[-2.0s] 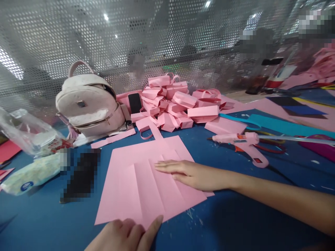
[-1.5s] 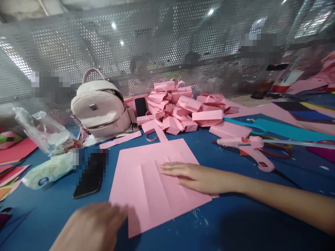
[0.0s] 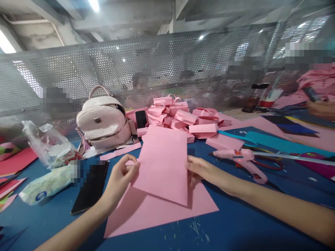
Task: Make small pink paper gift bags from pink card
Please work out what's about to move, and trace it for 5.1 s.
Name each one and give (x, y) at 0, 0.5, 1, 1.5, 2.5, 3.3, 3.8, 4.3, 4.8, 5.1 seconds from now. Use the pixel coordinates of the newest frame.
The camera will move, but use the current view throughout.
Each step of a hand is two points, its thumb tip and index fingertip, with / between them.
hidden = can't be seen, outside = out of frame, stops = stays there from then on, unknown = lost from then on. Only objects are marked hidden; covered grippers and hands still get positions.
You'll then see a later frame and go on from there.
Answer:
creased pink card sheet: (163, 165) (162, 174) (164, 182) (168, 188) (168, 189) (171, 189) (171, 189) (171, 190) (172, 193) (173, 193)
right hand: (181, 161)/(176, 164) (170, 162)/(166, 159) (171, 164)/(166, 160) (171, 166)/(170, 161) (170, 169)/(169, 163) (170, 170)/(170, 164) (170, 169)/(169, 163) (170, 169)/(168, 164) (170, 173)/(169, 165) (170, 174)/(176, 166)

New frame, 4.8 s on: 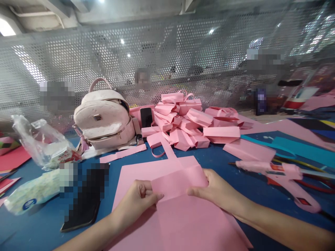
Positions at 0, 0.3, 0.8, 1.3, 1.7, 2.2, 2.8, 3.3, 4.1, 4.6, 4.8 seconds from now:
creased pink card sheet: (188, 220) (189, 219) (188, 218) (188, 219) (181, 219) (174, 207) (177, 213) (185, 214) (180, 217) stops
left hand: (170, 192)/(162, 206) (170, 191)/(162, 204) (170, 190)/(151, 204) (170, 187)/(156, 202) (166, 188)/(158, 196) (147, 216)/(152, 196) (144, 212)/(146, 174) outside/(161, 226) (145, 245)/outside outside/(201, 239) outside/(197, 234)
right hand: (184, 191)/(181, 177) (184, 190)/(189, 177) (186, 186)/(182, 175) (186, 189)/(182, 176) (186, 179)/(182, 170) (201, 181)/(194, 167) (207, 194)/(195, 169) (221, 209)/(209, 199) (208, 199)/(234, 207) (209, 201)/(230, 214) (199, 192)/(218, 202)

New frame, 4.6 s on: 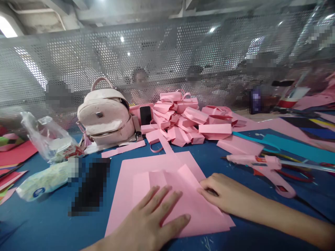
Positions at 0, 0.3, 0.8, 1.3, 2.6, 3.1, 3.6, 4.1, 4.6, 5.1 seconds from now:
creased pink card sheet: (173, 202) (173, 202) (172, 201) (171, 199) (169, 190) (169, 189) (169, 192) (168, 190) (172, 198) (170, 204)
left hand: outside/(190, 217) (174, 237)/(188, 214) (172, 218)/(181, 204) (171, 215)/(182, 203) unknown
right hand: (200, 189)/(217, 198) (192, 181)/(208, 190) (193, 178)/(201, 186) (195, 176)/(200, 184) (188, 190)/(170, 182) (187, 191)/(169, 180) (185, 199)/(170, 180) (186, 202)/(170, 179) (185, 198)/(171, 178) (182, 199)/(163, 186)

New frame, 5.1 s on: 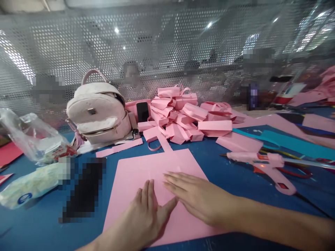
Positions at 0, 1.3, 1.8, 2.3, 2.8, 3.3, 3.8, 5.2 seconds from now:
creased pink card sheet: (170, 206) (168, 206) (169, 206) (169, 206) (170, 207) (171, 203) (170, 198) (170, 215)

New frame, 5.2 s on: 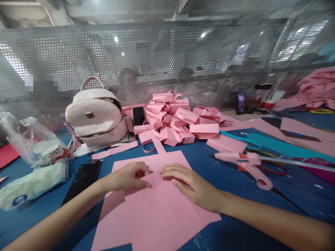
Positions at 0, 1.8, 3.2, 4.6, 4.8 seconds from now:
creased pink card sheet: (160, 209) (166, 183) (162, 182) (149, 160) (147, 159)
right hand: (172, 180)/(161, 180) (175, 160)/(169, 164) (179, 157)/(191, 174) (171, 174)/(183, 204) (171, 176)/(181, 204)

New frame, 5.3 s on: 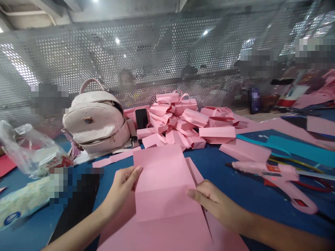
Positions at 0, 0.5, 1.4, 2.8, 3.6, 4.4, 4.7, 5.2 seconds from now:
creased pink card sheet: (167, 199) (168, 205) (171, 209) (173, 214) (173, 234) (155, 211) (154, 205) (155, 212)
left hand: (143, 165)/(133, 184) (146, 170)/(134, 190) (147, 176)/(136, 194) (156, 184)/(146, 203) (161, 208)/(159, 197) (147, 186)/(144, 179) (145, 180)/(147, 159) (146, 183)/(149, 160)
right hand: (188, 188)/(211, 203) (192, 181)/(211, 196) (191, 179)/(208, 195) (192, 171)/(204, 189) (201, 168)/(205, 190) (188, 182)/(178, 164) (187, 181)/(178, 162) (186, 184)/(180, 173)

